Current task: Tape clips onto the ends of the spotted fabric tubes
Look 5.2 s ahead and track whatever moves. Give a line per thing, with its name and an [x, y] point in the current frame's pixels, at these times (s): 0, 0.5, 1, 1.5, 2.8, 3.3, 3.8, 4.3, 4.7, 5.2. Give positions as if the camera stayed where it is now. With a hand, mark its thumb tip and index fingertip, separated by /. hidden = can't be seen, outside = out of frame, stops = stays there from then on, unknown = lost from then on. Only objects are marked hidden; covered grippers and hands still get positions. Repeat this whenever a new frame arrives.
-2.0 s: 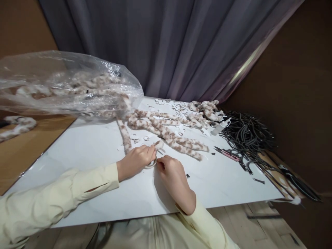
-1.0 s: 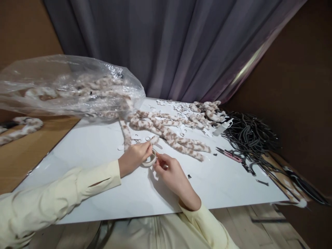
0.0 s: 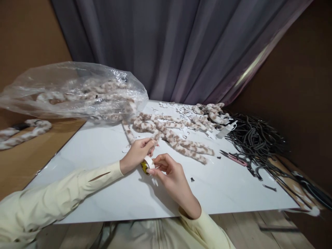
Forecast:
roll of white tape with yellow core: [148, 165] [147, 170] [147, 169] [146, 174] [147, 165] [148, 165] [149, 155] [161, 171] [176, 168] [168, 157]
spotted furry fabric tube with white clip: [131, 137] [132, 138] [131, 139] [132, 142] [131, 140] [131, 140] [130, 139] [137, 156] [153, 139] [150, 144]
left hand: [157, 140]/[153, 150] [160, 143]/[157, 153] [160, 144]/[157, 154] [162, 151]/[157, 159] [161, 148]/[158, 154] [160, 147]/[157, 153] [157, 142]/[158, 148] [159, 142]/[154, 151] [165, 142]/[160, 146] [164, 139]/[161, 141]
right hand: [149, 168]/[154, 164] [152, 166]/[156, 169] [152, 170]/[155, 165] [154, 174]/[153, 181] [156, 174]/[156, 174] [160, 172]/[159, 173] [170, 188]/[164, 184] [173, 166]/[176, 173] [178, 151]/[182, 156] [176, 141]/[174, 145]

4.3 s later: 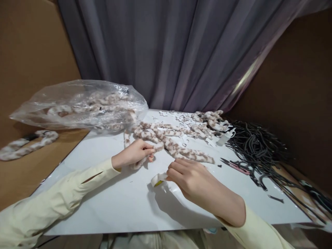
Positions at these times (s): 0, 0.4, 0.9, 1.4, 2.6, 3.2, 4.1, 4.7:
roll of white tape with yellow core: [158, 180] [172, 177] [165, 165] [159, 161] [158, 168] [160, 167] [169, 170] [171, 160]
spotted furry fabric tube with white clip: [136, 165] [151, 148] [148, 153] [137, 154] [137, 160] [148, 157] [162, 148] [165, 139]
left hand: [157, 150]/[153, 160] [162, 151]/[157, 155] [161, 147]/[159, 150] [158, 143]/[153, 145] [164, 149]/[157, 153] [167, 152]/[159, 157] [163, 153]/[157, 159] [162, 148]/[159, 155]
right hand: [170, 175]/[174, 181] [175, 160]/[178, 165] [172, 149]/[171, 153] [170, 144]/[168, 149] [165, 148]/[166, 147] [168, 153]/[167, 150] [166, 148]/[170, 147] [166, 137]/[176, 130]

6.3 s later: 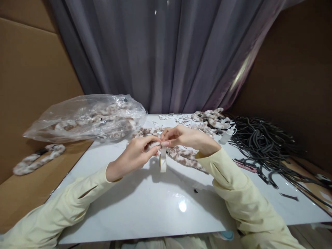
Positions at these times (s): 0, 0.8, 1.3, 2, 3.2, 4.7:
roll of white tape with yellow core: [163, 163] [160, 164] [163, 147] [165, 141] [166, 139] hidden
spotted furry fabric tube with white clip: [153, 147] [141, 162] [148, 160] [160, 162] [158, 162] [153, 159]
left hand: [159, 147]/[162, 143] [162, 144]/[161, 146] [165, 155]/[164, 157] [163, 161]/[166, 164] [162, 162]/[166, 163] [156, 161]/[157, 166]
right hand: [162, 145]/[165, 149] [170, 159]/[157, 158] [164, 153]/[159, 155] [175, 151]/[166, 156] [171, 154]/[172, 154] [173, 156]/[167, 160]

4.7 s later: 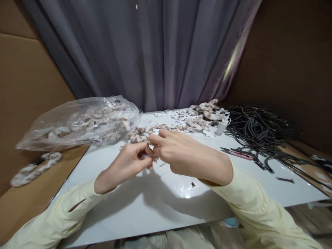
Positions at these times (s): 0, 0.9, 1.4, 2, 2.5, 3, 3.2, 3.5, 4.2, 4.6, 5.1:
roll of white tape with yellow core: hidden [160, 151] [166, 174] [167, 174] [162, 168] [162, 175] [164, 187] [172, 181] [169, 149] [172, 158] [176, 168]
spotted furry fabric tube with white clip: [147, 157] [148, 144] [155, 152] [151, 159] [141, 174] [140, 177] [139, 178] [141, 177] [139, 183] [139, 181] [150, 164]
left hand: [150, 159]/[150, 164] [149, 146]/[145, 151] [153, 156]/[151, 162] [161, 155]/[151, 161] [161, 154]/[151, 161] [163, 158]/[154, 164] [163, 161]/[154, 166] [164, 163]/[156, 166] [168, 172]/[157, 174] [165, 168]/[157, 170] [162, 159]/[156, 163]
right hand: [165, 152]/[161, 157] [167, 157]/[167, 163] [165, 155]/[163, 161] [165, 158]/[167, 168] [167, 162]/[164, 154] [171, 150]/[163, 151] [171, 166]/[161, 167] [168, 173]/[160, 174] [168, 141]/[159, 138] [174, 148]/[161, 141] [169, 163]/[172, 144]

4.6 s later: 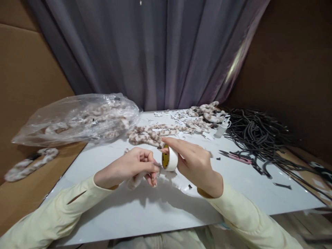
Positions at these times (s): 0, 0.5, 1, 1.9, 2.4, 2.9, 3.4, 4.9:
roll of white tape with yellow core: [169, 159] [173, 170] [166, 167] [164, 183] [164, 177] [166, 186] [163, 183] [164, 179]
spotted furry fabric tube with white clip: [135, 182] [147, 164] [150, 166] [156, 165] [157, 164] [158, 165] [155, 165] [152, 163]
left hand: [162, 169]/[153, 171] [159, 160]/[153, 164] [153, 166]/[156, 173] [157, 170]/[164, 173] [157, 166]/[165, 162] [158, 168]/[163, 164] [158, 165]/[161, 163] [160, 163]/[162, 161]
right hand: [172, 149]/[159, 142] [166, 165]/[170, 145] [179, 167]/[179, 160] [164, 168]/[164, 174] [165, 163]/[163, 175] [169, 166]/[171, 151] [166, 167]/[169, 168] [167, 162]/[164, 181]

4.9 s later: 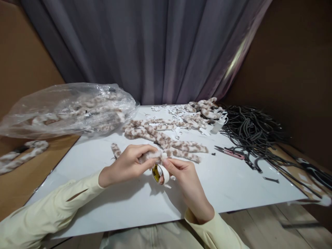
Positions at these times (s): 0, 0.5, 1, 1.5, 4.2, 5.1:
roll of white tape with yellow core: [160, 174] [162, 166] [164, 175] [165, 173] [169, 163] [163, 170]
spotted furry fabric tube with white clip: [148, 157] [133, 177] [126, 183] [128, 188] [134, 203] [138, 200]
large black-handled scissors: [308, 168] [308, 168] [308, 168] [308, 168] [211, 171] [202, 161]
left hand: [157, 157]/[158, 156] [162, 157]/[158, 166] [160, 165]/[154, 175] [161, 159]/[157, 170] [162, 158]/[161, 166] [157, 153]/[154, 161]
right hand: [163, 157]/[160, 175] [162, 163]/[159, 166] [160, 170]/[161, 170] [164, 158]/[163, 170] [196, 178]/[192, 170] [198, 164]/[193, 174]

